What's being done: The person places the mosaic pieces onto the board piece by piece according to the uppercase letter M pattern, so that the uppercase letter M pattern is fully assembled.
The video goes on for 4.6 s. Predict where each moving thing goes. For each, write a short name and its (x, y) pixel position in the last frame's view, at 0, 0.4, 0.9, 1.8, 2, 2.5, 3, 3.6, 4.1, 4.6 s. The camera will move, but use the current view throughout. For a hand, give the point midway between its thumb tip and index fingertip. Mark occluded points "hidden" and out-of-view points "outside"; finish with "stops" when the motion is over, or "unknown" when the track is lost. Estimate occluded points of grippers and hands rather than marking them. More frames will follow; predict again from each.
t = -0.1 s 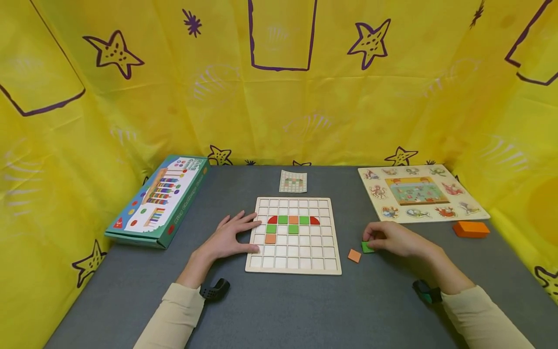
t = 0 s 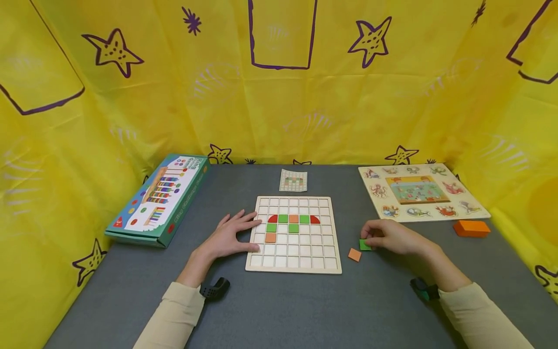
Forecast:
green square mosaic tile: (364, 245) (355, 240) (337, 231) (315, 227) stops
right hand: (363, 244) (353, 238) (335, 231) (313, 226) (312, 227) (315, 226) (325, 229) (344, 249) (348, 257) (350, 258)

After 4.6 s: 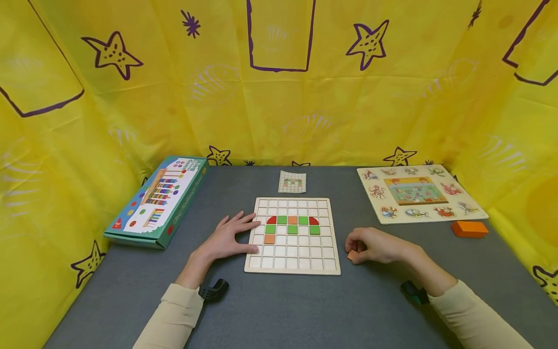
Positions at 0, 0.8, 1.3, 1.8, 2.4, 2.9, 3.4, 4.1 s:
orange square mosaic tile: (353, 256) (356, 255) (353, 251) (339, 240) (325, 233) (317, 234) (315, 238) (316, 240)
right hand: (349, 259) (353, 262) (348, 254) (335, 242) (318, 233) (310, 233) (309, 239) (311, 241)

